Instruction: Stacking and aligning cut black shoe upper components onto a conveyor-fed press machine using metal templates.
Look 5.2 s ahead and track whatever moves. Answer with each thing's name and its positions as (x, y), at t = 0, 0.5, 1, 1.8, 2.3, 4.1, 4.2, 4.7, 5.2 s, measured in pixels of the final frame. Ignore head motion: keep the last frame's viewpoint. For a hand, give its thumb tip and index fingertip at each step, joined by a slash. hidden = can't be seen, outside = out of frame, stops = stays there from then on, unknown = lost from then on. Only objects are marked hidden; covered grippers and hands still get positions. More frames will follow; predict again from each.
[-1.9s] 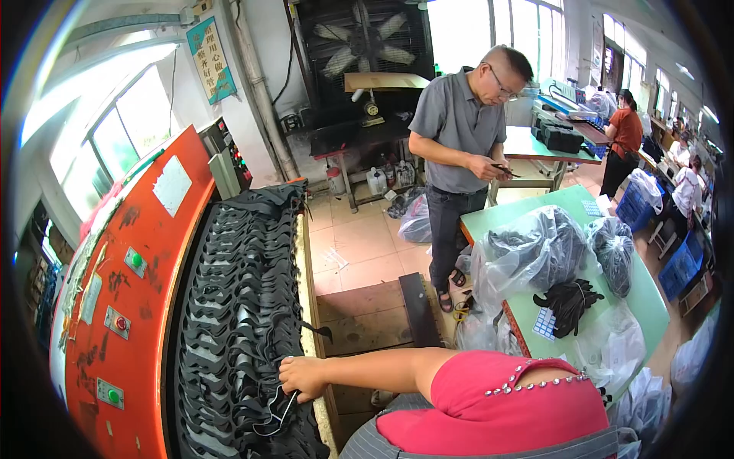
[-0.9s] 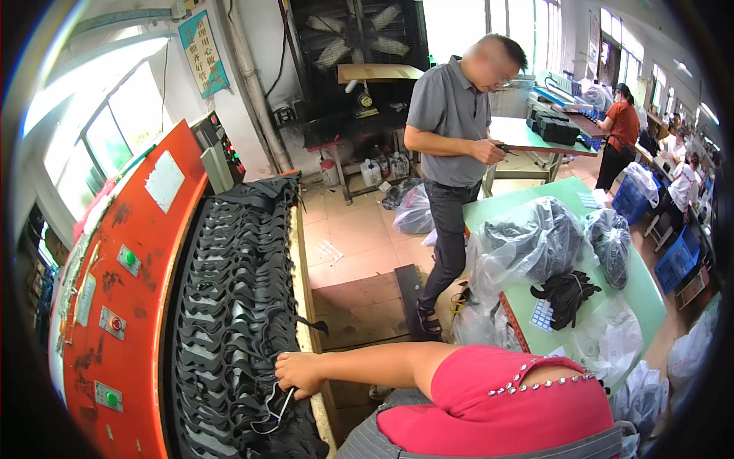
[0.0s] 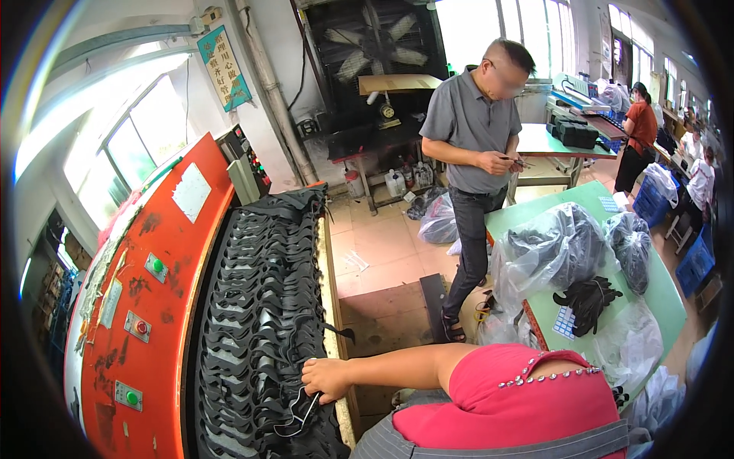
curved metal cutting die: (298, 411) (298, 416) (320, 423) outside outside hidden hidden hidden hidden
sliding press table with black fabric sheets: (266, 333) (266, 333) (266, 333) (266, 333) (266, 333) (266, 333) (266, 333) outside (331, 453)
left hand: outside outside outside outside outside (225, 427)/(235, 432) (222, 438)/(234, 447) outside outside
right hand: (326, 404)/(316, 395) (323, 409)/(314, 398) (329, 404)/(324, 400) outside outside (225, 213)/(234, 196) (206, 245)/(212, 224) outside outside

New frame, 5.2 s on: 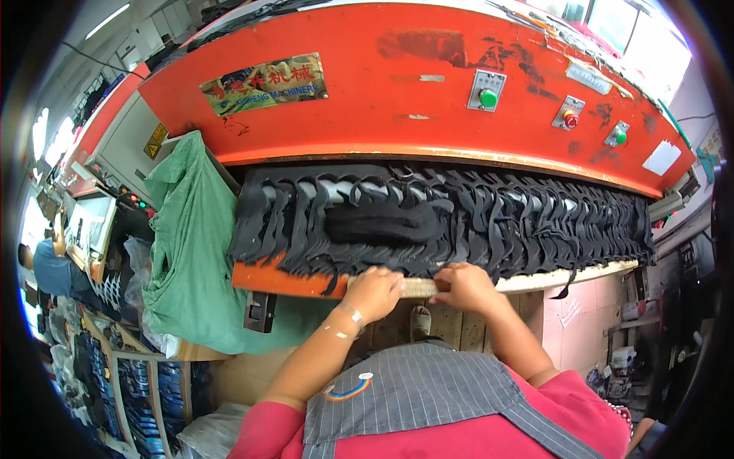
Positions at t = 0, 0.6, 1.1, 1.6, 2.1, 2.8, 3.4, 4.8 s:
curved metal cutting die: hidden (398, 130) (413, 126) (418, 170) (487, 205) (375, 127) (382, 121) hidden
sliding press table with black fabric sheets: (447, 229) (434, 203) stops
left hand: (402, 278)/(397, 280) (346, 175)/(351, 155) (378, 136)/(392, 144) (410, 197)/(407, 180) (376, 213)/(372, 190) (313, 159)/(311, 144) (366, 151)/(367, 127) (543, 142)/(527, 153)
right hand: (435, 289)/(441, 273) (391, 144)/(406, 143) (417, 180)/(422, 157) (390, 251)/(389, 221) (466, 272)/(482, 256) (359, 158)/(374, 139) (381, 165)/(384, 143) (657, 153)/(663, 157)

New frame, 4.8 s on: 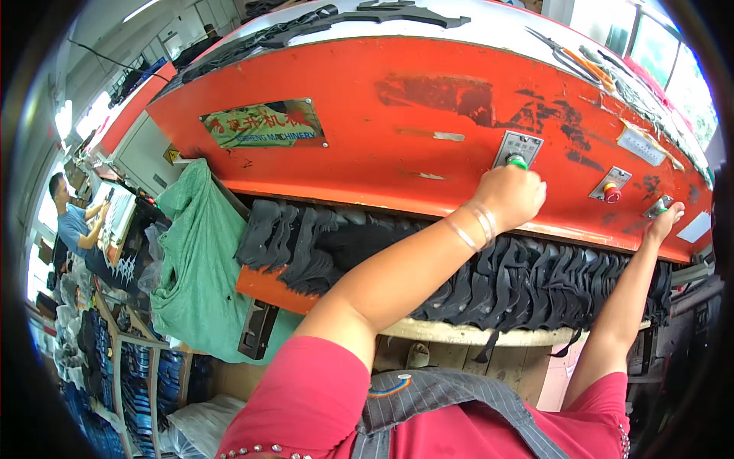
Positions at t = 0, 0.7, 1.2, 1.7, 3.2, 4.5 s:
curved metal cutting die: hidden hidden (390, 172) (399, 150) (399, 166) (464, 176)
sliding press table with black fabric sheets: (459, 281) (460, 278) (456, 240) stops
small bundle of curved black cut pieces: hidden hidden hidden hidden (401, 173) (349, 143)
left hand: (559, 197)/(539, 205) (390, 322)/(387, 320) (356, 216)/(359, 207) (359, 188)/(366, 176) (398, 167)/(409, 161) (334, 120)/(345, 141)
right hand: (694, 219)/(700, 224) (414, 346)/(429, 332) (409, 211)/(419, 205) (384, 172)/(398, 170) (395, 226)/(412, 195) (372, 164)/(377, 161)

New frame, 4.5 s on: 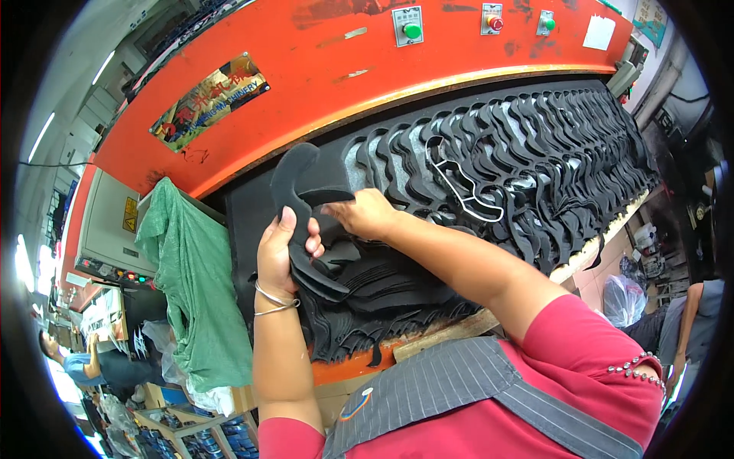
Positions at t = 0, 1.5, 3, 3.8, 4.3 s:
curved metal cutting die: (461, 184) (318, 188) hidden hidden hidden
sliding press table with black fabric sheets: (442, 218) (442, 218) (442, 218) (465, 246) (459, 226)
left hand: (270, 205)/(299, 220) (301, 235)/(297, 217) (372, 210)/(368, 197) (459, 337)/(451, 336) (447, 342)/(439, 345)
right hand: (334, 215)/(334, 206) (342, 233)/(339, 190) (525, 127)/(526, 102) (559, 270)/(560, 241) (476, 346)/(483, 329)

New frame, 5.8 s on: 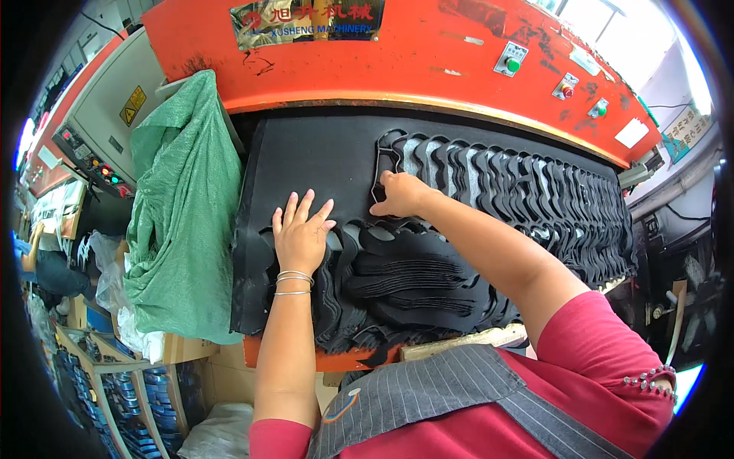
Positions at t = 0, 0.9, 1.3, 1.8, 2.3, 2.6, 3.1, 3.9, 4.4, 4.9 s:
curved metal cutting die: (388, 168) (435, 171) (439, 201) (507, 227) (548, 267) (559, 271) stops
stack of cut black shoe pieces: (411, 281) (411, 281) (411, 281) (411, 281) (434, 288) (430, 285) (435, 282) (432, 253) (435, 245) (320, 152)
left hand: (331, 224)/(329, 205) (339, 230)/(333, 210) (444, 219)/(443, 202) (511, 253)/(502, 214) (463, 275)/(462, 241) (456, 292)/(455, 239) (465, 335)/(481, 261) (460, 264)/(463, 201) (449, 250)/(460, 205) (394, 177)/(388, 157)
right hand: (379, 213)/(389, 189) (448, 203)/(440, 182) (450, 306)/(452, 244) (522, 299)/(524, 277) (568, 302)/(568, 290) (529, 324)/(529, 293) (482, 310)/(507, 264) (494, 297)/(502, 274) (473, 305)/(471, 278) (473, 291)/(468, 280)

